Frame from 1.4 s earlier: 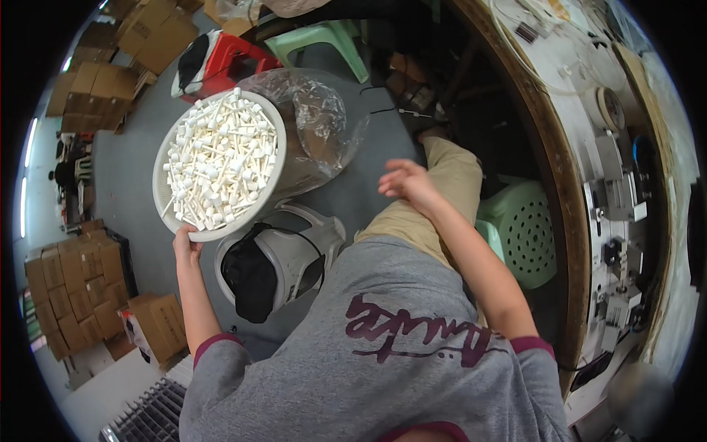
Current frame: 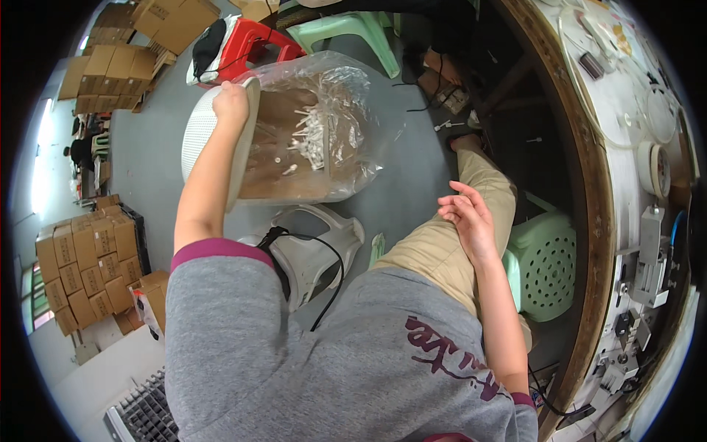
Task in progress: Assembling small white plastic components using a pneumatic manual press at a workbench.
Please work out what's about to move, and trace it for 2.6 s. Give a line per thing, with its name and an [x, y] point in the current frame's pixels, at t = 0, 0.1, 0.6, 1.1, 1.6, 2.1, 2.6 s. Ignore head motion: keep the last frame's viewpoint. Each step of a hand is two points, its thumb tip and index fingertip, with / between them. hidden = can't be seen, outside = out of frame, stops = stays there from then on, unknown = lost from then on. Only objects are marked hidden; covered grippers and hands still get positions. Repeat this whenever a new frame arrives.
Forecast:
white plastic colander basket: [219, 146] [219, 136] [336, 164] [485, 270] [515, 323] [550, 298] [531, 288]
left hand: [231, 94]/[228, 95] [225, 94]/[222, 89] [204, 122]/[217, 112] [353, 145]/[327, 122] [355, 157]/[350, 152] [374, 159]/[360, 164] [509, 211]/[521, 205]
right hand: [458, 199]/[451, 184] [460, 200]/[453, 186] [405, 275]/[404, 249] [482, 392]/[499, 389] [505, 368]/[527, 383] [515, 318]/[522, 313] [476, 304]/[491, 299]

